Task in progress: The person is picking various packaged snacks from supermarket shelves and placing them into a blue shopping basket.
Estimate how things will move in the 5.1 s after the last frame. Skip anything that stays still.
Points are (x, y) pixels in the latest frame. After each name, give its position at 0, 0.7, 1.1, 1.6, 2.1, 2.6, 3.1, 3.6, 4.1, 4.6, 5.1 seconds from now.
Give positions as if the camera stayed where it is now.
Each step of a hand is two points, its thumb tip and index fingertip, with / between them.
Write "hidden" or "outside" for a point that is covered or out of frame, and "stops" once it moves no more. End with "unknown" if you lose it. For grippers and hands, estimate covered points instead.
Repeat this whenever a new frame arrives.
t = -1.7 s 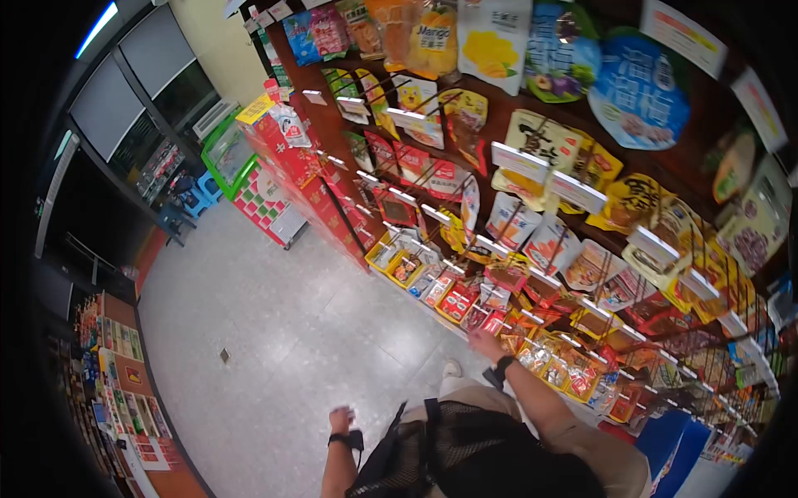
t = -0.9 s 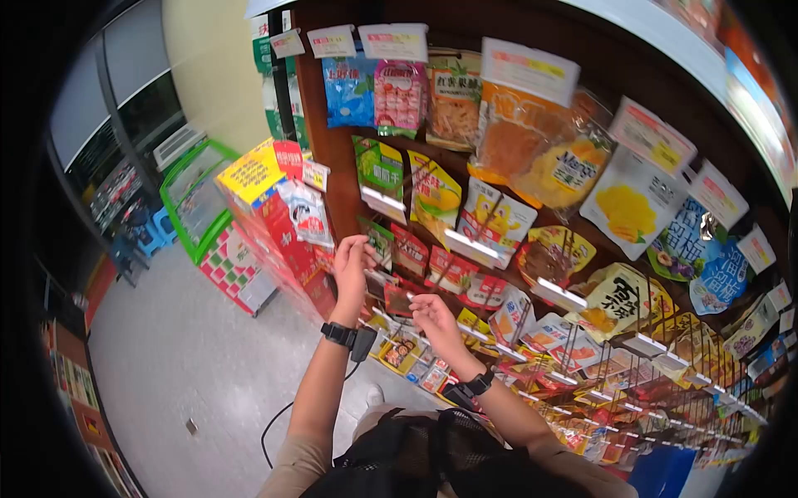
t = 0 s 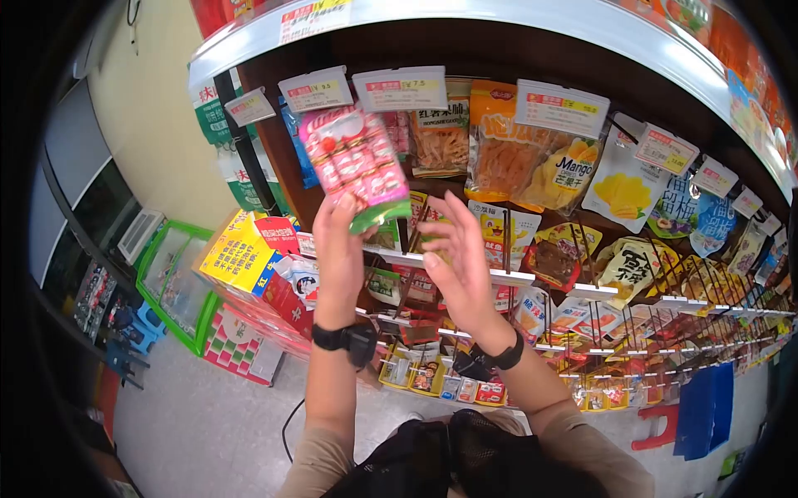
pink hawthorn candy pack: (355, 166) (555, 405) (608, 434) outside outside (709, 477) (719, 468) (723, 445) (713, 402) stops
left hand: (343, 201)/(357, 191) (566, 432)/(555, 428) (619, 453)/(609, 450) outside outside unknown
right hand: (427, 261)/(451, 201) (584, 423)/(567, 408) (633, 445)/(623, 428) outside (693, 497)/(684, 496) unknown

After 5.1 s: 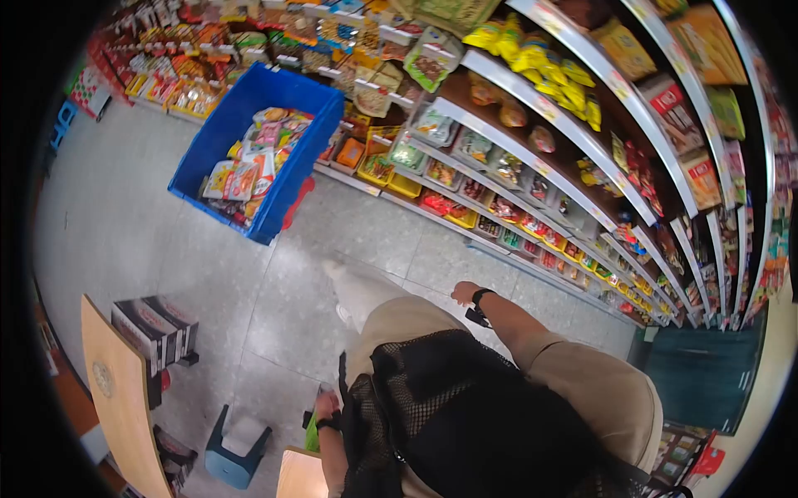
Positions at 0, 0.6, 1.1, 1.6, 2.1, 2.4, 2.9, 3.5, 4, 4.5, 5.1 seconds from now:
white and blue Fustua biscuit pack: hidden hidden hidden (707, 271) (707, 271) (707, 271) (707, 271) (701, 270) (702, 286) (655, 348) (628, 359)
left hand: (327, 389)/(331, 392) (364, 349)/(364, 346) (478, 361)/(474, 360) (520, 386)/(516, 383) (544, 412)/(542, 412) (550, 365)/(548, 364) (690, 298)/(691, 296) (706, 275)/(706, 269) (705, 298)/(709, 293) (666, 359)/(659, 353) (643, 375)/(636, 369)
right hand: (451, 295)/(456, 300) (515, 273)/(510, 275) (577, 311)/(575, 317) (596, 328)/(594, 331) (622, 338)/(620, 340) (642, 321)/(640, 320) (696, 298)/(698, 297) (708, 297)/(712, 288) (705, 303)/(709, 293) (675, 340)/(674, 331) (658, 344)/(652, 338)

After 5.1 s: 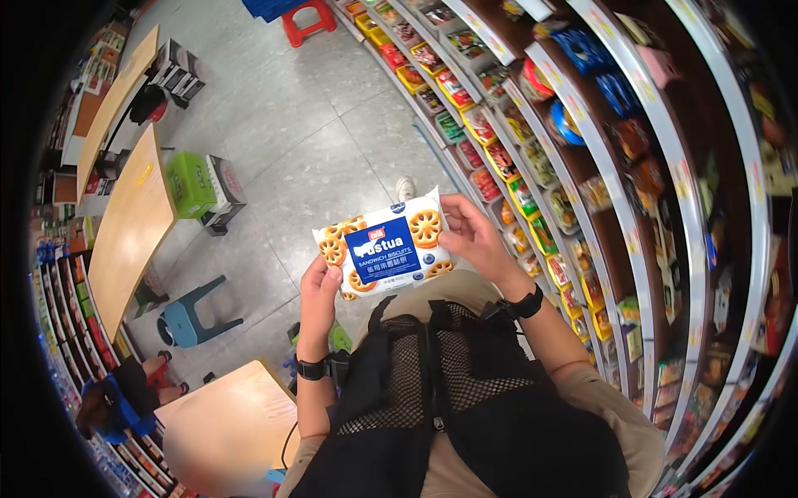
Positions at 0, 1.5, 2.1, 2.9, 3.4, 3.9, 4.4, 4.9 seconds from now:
white and blue Fustua biscuit pack: (382, 248) (238, 2) outside outside stops
left hand: (335, 263)/(344, 246) outside outside outside (206, 22)/(207, 26) (175, 43)/(177, 45) (177, 45)/(180, 48) (189, 2)/(191, 3)
right hand: (440, 232)/(435, 204) outside outside outside outside outside outside outside

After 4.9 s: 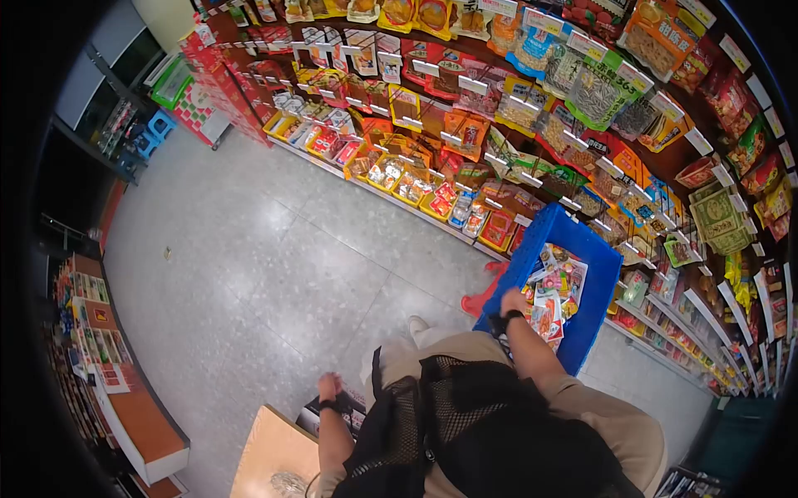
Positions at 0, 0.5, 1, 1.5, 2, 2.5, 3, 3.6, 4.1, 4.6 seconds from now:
orange snack bag: (464, 133) (464, 133) (464, 133) (463, 137) (455, 153) (447, 170) (424, 183) (435, 251) (423, 298) (491, 387)
left hand: (332, 372)/(338, 373) (324, 284)/(331, 285) (327, 218)/(331, 223) (436, 113)/(436, 115) (445, 136)/(443, 139) (437, 136)/(428, 154) (387, 129)/(399, 133) (433, 250)/(435, 244) (445, 333)/(434, 315) (506, 421)/(502, 409)
right hand: (509, 294)/(518, 301) (509, 295)/(525, 294) (456, 176)/(465, 167) (469, 126)/(479, 119) (462, 125)/(463, 138) (461, 147)/(452, 171) (479, 147)/(453, 141) (468, 265)/(462, 266) (479, 329)/(476, 331) (536, 411)/(537, 410)

